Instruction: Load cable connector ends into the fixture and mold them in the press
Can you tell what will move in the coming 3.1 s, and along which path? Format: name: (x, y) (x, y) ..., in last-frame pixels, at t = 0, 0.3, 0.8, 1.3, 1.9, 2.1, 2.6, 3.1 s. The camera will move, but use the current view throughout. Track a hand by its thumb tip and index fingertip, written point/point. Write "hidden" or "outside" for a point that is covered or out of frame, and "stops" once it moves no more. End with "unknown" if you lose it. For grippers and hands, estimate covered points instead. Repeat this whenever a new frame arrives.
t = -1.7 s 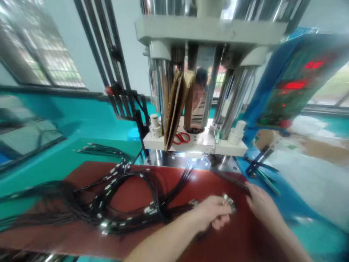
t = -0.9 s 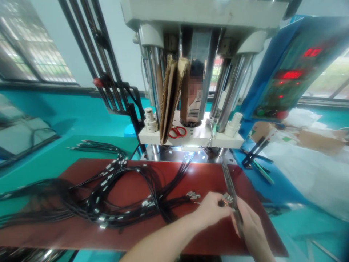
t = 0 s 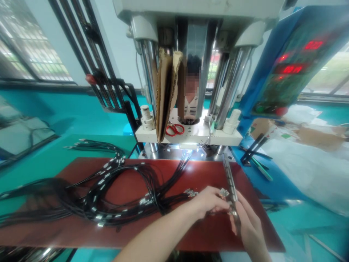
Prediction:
long metal fixture bar: (231, 194) (226, 192) (231, 196) (224, 193) (227, 196) (227, 196) (229, 195) (225, 195)
bunch of black cables with connectors: (222, 196) (221, 196) (217, 191) (216, 194) (215, 191) (214, 190) (213, 196) (213, 197)
left hand: (232, 207)/(226, 205) (229, 208)/(227, 207) (225, 195)/(220, 196) (225, 202)/(222, 202) (223, 196)/(219, 197) (221, 196)/(218, 197) (215, 185)/(212, 185) (216, 193)/(214, 196)
right hand: (238, 199)/(235, 190) (232, 200)/(230, 190) (236, 200)/(234, 191) (229, 201)/(226, 191) (233, 204)/(230, 193) (233, 205)/(229, 193) (236, 203)/(232, 192) (235, 206)/(229, 193)

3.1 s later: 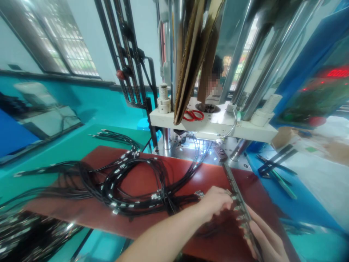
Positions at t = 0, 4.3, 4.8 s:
bunch of black cables with connectors: (190, 173) (196, 158) (226, 178)
left hand: (231, 203)/(229, 206) (203, 160)/(207, 160) (236, 173)/(243, 181)

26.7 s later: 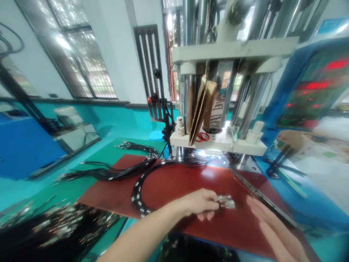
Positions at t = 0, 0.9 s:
left hand: (218, 208)/(218, 211) (231, 191)/(231, 207)
right hand: (259, 224)/(252, 201) (220, 180)/(211, 177)

